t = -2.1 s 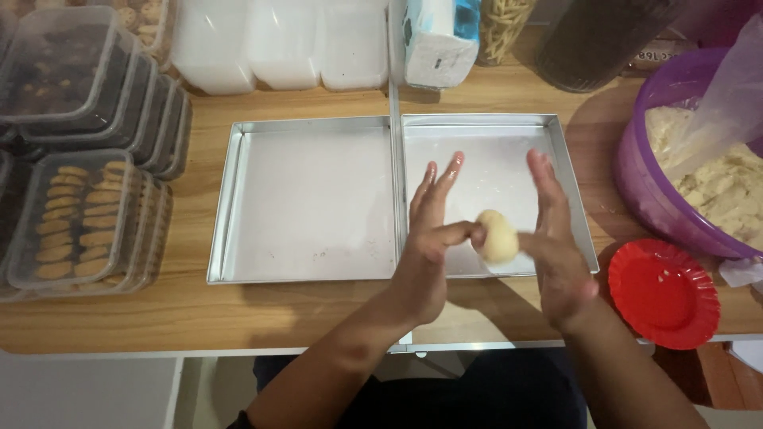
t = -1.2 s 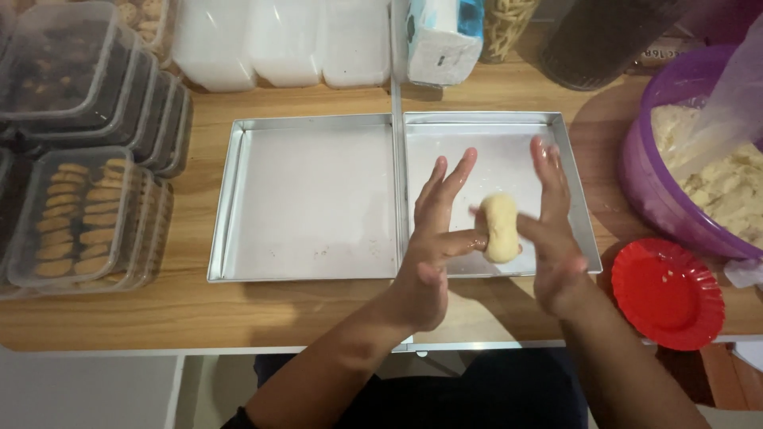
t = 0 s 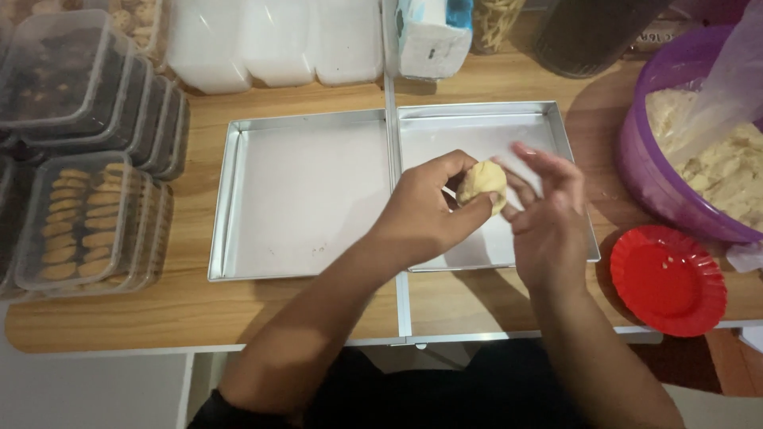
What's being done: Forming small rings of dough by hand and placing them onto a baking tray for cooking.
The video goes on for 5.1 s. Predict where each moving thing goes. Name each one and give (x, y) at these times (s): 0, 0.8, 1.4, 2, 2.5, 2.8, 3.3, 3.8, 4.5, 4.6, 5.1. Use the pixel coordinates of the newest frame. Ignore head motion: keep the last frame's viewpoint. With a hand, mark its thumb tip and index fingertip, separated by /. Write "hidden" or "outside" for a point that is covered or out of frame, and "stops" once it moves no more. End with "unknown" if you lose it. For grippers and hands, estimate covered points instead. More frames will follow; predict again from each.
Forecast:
pale yellow dough ring: (483, 186) (470, 219) (477, 210) (469, 209) (468, 207) (461, 197) (378, 166) (251, 152) (261, 152) stops
left hand: (494, 201)/(483, 189) (481, 187)/(480, 215) (474, 212)/(469, 193) (466, 213)/(462, 188) (470, 200)/(470, 183) (456, 195)/(457, 176) (296, 188)/(269, 152) (229, 236)/(214, 214) (232, 236)/(227, 221) (233, 236)/(229, 222) (210, 187)/(210, 169)
right hand: (557, 198)/(538, 162) (471, 234)/(480, 175) (476, 214)/(479, 183) (491, 200)/(478, 179) (503, 197)/(478, 171) (459, 211)/(464, 170) (376, 168)/(375, 145) (241, 157)/(240, 141) (254, 148)/(252, 132) (254, 145)/(253, 130) (275, 161)/(266, 148)

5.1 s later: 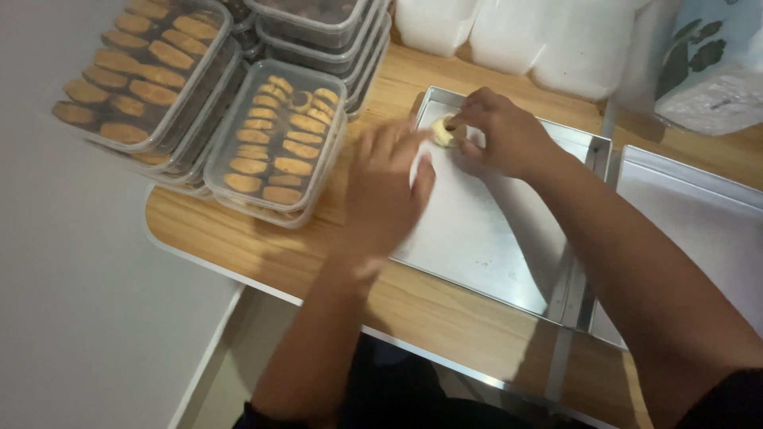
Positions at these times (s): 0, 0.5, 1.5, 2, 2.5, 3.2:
left hand: (426, 157)/(429, 137) (422, 135)/(426, 120) (423, 135)/(429, 118) (436, 145)/(441, 125) (419, 133)/(420, 109) (544, 232)/(544, 195)
right hand: (462, 145)/(455, 127) (455, 150)/(453, 132) (476, 126)/(467, 104) (724, 160)/(711, 157) outside outside/(746, 419)

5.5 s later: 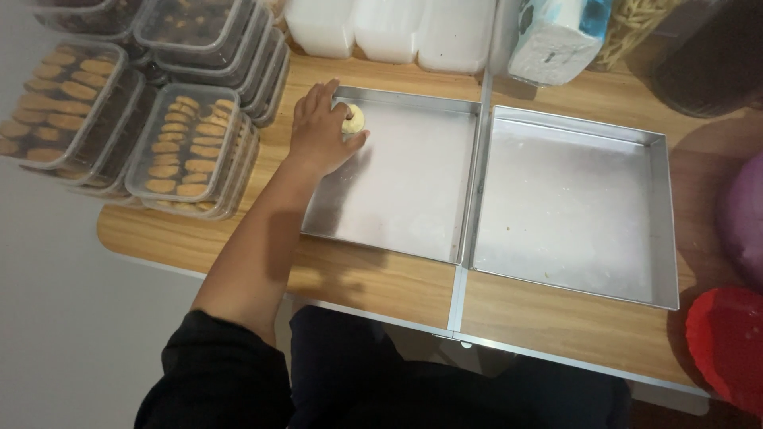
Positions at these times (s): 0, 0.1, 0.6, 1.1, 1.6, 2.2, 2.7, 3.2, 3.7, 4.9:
left hand: (364, 138)/(347, 120) (364, 135)/(347, 121) (368, 129)/(350, 121) (366, 133)/(348, 124) (379, 152)/(344, 124) (376, 157)/(345, 124) (367, 107)/(340, 98) (363, 76)/(338, 127) (361, 92)/(343, 114) (360, 108)/(334, 121)

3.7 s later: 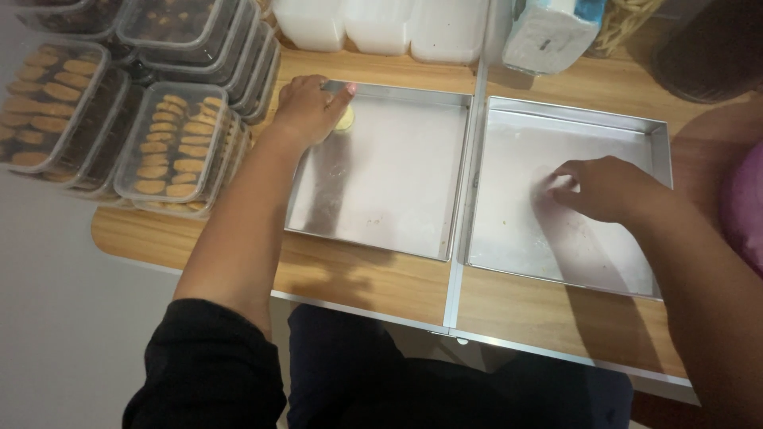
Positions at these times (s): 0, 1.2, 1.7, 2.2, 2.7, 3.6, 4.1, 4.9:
pale yellow dough ring: (342, 118) (342, 118) (342, 118) (342, 118) (336, 132) (333, 133) (339, 136) (337, 114)
square metal baking tray: (381, 168) (381, 176) (385, 177) (379, 184) stops
left hand: (351, 85)/(335, 108) (350, 102)/(326, 116) (318, 145)/(310, 131) (314, 142)/(306, 107) (326, 150)/(317, 108) (325, 148)/(319, 108) (320, 138)/(316, 105) (342, 113)/(344, 105)
right hand: (553, 194)/(555, 181) (407, 290)/(402, 268) (407, 125)/(405, 103) (370, 113)/(361, 105) (338, 127)/(337, 122) (339, 134)/(330, 125) (342, 142)/(336, 130) (334, 112)/(326, 100)

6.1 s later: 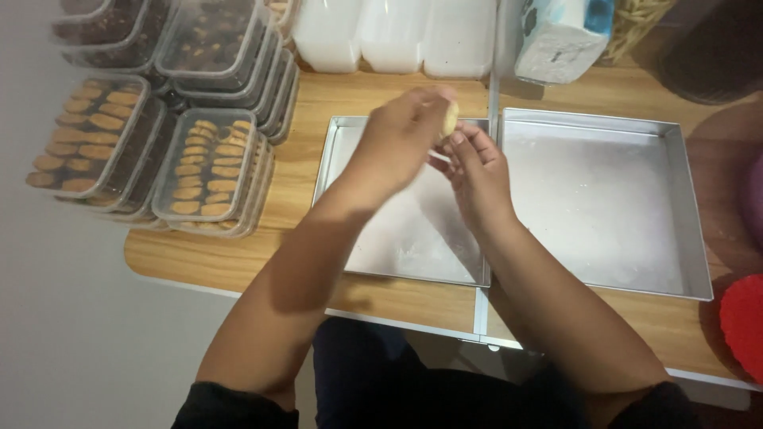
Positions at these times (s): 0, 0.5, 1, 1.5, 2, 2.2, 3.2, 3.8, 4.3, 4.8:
pale yellow dough ring: (448, 120) (455, 145) (461, 159) (478, 158) (476, 160) (456, 149) (356, 144) (355, 145) (357, 146) (351, 143)
left hand: (448, 97)/(448, 96) (442, 84)/(434, 95) (456, 166)/(455, 152) (478, 166)/(476, 157) (455, 154)/(468, 154) (411, 136)/(419, 124) (320, 178)/(316, 163) (344, 165)/(335, 133) (344, 170)/(339, 137) (333, 174)/(336, 131)
right hand: (455, 138)/(446, 128) (481, 141)/(450, 140) (504, 149)/(469, 150) (491, 176)/(479, 144) (472, 169)/(478, 150) (456, 155)/(458, 135) (352, 145)/(359, 136) (376, 137)/(359, 137) (370, 148)/(365, 144) (362, 146)/(357, 147)

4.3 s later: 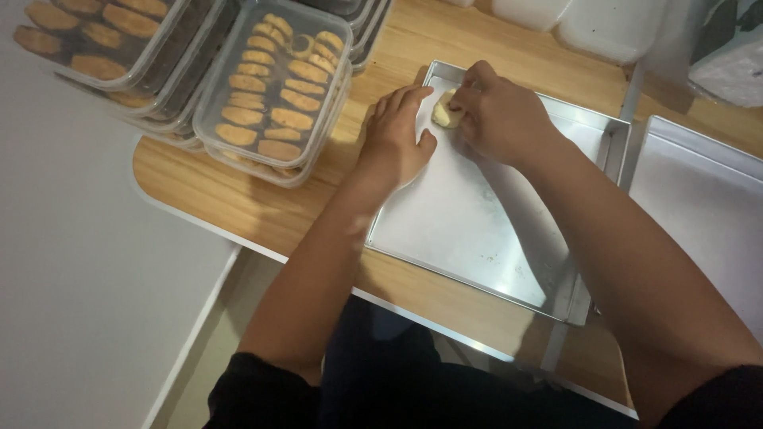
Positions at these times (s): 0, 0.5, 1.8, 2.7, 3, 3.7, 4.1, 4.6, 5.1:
left hand: (424, 135)/(429, 91) (406, 134)/(427, 83) (409, 137)/(427, 80) (404, 138)/(428, 69) (401, 142)/(428, 70) (420, 138)/(434, 75) (408, 133)/(433, 74) (440, 143)/(464, 106) (443, 131)/(454, 111)
right hand: (466, 118)/(458, 110) (462, 114)/(450, 111) (470, 120)/(455, 109) (476, 115)/(458, 112) (473, 115)/(450, 106) (484, 118)/(454, 107) (465, 118)/(449, 107) (491, 132)/(469, 120) (482, 135)/(463, 121)

